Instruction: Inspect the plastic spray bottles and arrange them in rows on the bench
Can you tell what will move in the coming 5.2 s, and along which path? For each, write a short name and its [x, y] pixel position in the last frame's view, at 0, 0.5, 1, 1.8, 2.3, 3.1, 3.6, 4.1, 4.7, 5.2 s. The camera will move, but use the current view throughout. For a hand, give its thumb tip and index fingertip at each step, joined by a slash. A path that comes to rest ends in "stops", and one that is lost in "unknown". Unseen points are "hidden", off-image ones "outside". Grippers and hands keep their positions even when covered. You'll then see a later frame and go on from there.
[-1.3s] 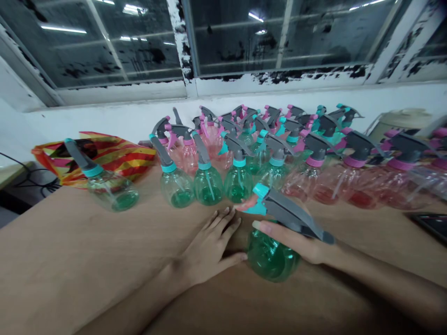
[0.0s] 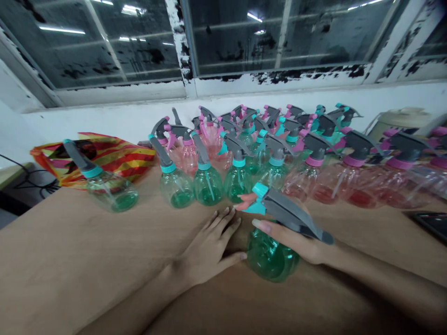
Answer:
green spray bottle with grey and teal trigger: [273, 245] [273, 246] [271, 252] [165, 276] [132, 211] [146, 187] [142, 184] stops
green spray bottle with grey and teal trigger: [176, 183] [176, 183] [176, 183] [176, 183] [176, 183] [175, 188] [172, 196] [191, 263] [298, 289] [299, 248]
left hand: [247, 257]/[244, 220] [247, 258]/[242, 219] [245, 257]/[242, 221] [175, 287]/[166, 243] [134, 218]/[121, 199] [145, 195]/[130, 176] [137, 233]/[134, 207] unknown
right hand: [254, 225]/[240, 210] [253, 228]/[249, 222] [257, 239]/[244, 200] [129, 280]/[138, 230] [174, 207]/[182, 189] [162, 187]/[179, 170] [159, 197]/[180, 180] [180, 280]/[201, 236] [282, 270]/[263, 229] [284, 214]/[268, 197]

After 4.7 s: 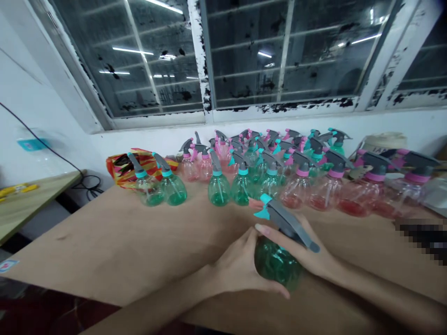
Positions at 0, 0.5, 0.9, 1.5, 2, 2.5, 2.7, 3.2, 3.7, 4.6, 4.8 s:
green spray bottle with grey and teal trigger: [278, 253] [280, 225] [278, 219] stops
left hand: [291, 301]/[275, 228] [259, 246]/[258, 217] [261, 251]/[261, 221] stops
right hand: [262, 229]/[252, 206] [270, 203]/[260, 191] [267, 201]/[260, 195] [269, 204]/[263, 194] [270, 204]/[264, 199] [269, 203]/[259, 191] [269, 203]/[264, 201] [269, 206]/[263, 200] [270, 205]/[264, 201] [267, 202]/[264, 202] [267, 201]/[267, 206]

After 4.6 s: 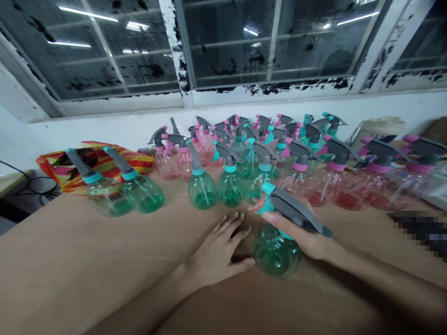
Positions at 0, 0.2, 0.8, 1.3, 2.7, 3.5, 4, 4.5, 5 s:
green spray bottle with grey and teal trigger: [278, 242] [278, 244] [271, 238] [264, 233] [265, 235] [268, 235] [268, 235] [231, 247] [172, 220]
left hand: [254, 265]/[251, 229] [254, 264]/[251, 228] [254, 264]/[250, 228] [255, 264]/[247, 224] [255, 266]/[248, 226] [254, 265]/[249, 227] [253, 265]/[248, 227] [240, 276]/[228, 223] [179, 239]/[165, 208]
right hand: [263, 216]/[259, 215] [263, 216]/[263, 219] [254, 210]/[246, 194] [250, 206]/[243, 192] [251, 207]/[244, 193] [252, 203]/[254, 207] [249, 206]/[244, 192] [209, 218]/[206, 203] [168, 226]/[174, 204]

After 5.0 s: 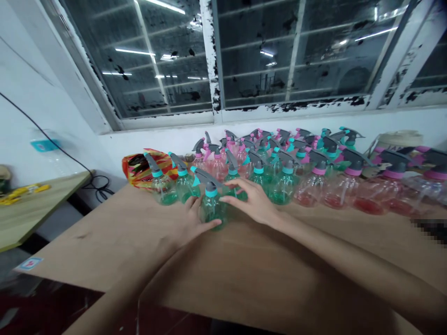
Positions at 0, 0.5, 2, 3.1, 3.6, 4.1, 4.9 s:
green spray bottle with grey and teal trigger: [213, 206] [209, 187] [209, 183] stops
green spray bottle with grey and teal trigger: [234, 181] [234, 181] [263, 230] [295, 215] stops
left hand: [219, 220]/[208, 197] [211, 198]/[202, 181] [267, 262]/[259, 217] [281, 253]/[272, 218] stops
right hand: [223, 201]/[223, 188] [241, 186]/[246, 179] [277, 236]/[262, 213] [284, 193]/[274, 190] [287, 190]/[283, 197] [284, 193]/[279, 193] [285, 192]/[279, 190]

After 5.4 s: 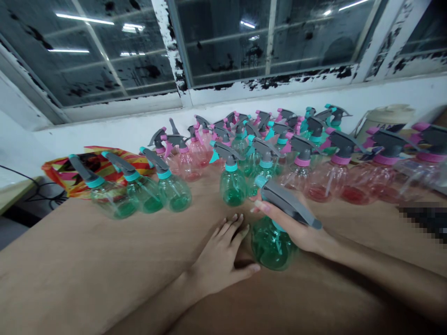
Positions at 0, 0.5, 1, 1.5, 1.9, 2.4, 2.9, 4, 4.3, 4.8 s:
right hand: [258, 205]/[254, 208] [255, 208]/[245, 194] [255, 207]/[258, 211] [255, 207]/[245, 195] [256, 207]/[245, 195] [254, 207]/[250, 202] [255, 207]/[258, 213] [251, 206]/[248, 204] [253, 207]/[264, 216] [254, 230]/[252, 211]

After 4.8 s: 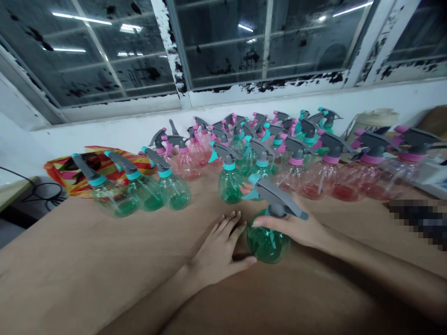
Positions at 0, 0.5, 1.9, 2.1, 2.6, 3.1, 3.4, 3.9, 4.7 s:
green spray bottle with grey and teal trigger: [269, 232] [268, 231] [204, 189] stops
green spray bottle with grey and teal trigger: [230, 181] [230, 181] [230, 181] [230, 181] [230, 181] [234, 199] [253, 244] [302, 278] [278, 230]
left hand: [256, 263]/[245, 222] [254, 263]/[246, 225] [177, 279]/[178, 246] [177, 278]/[177, 246] [176, 273]/[177, 244] [192, 261]/[196, 244] [253, 273]/[239, 224] [298, 313]/[283, 237] [246, 258]/[245, 220]
right hand: [250, 223]/[249, 206] [274, 240]/[270, 212] [189, 188]/[207, 176] [196, 191]/[209, 177] [228, 183]/[241, 169] [228, 200]/[244, 183] [248, 252]/[262, 216] [282, 253]/[265, 222] [262, 199]/[257, 202]

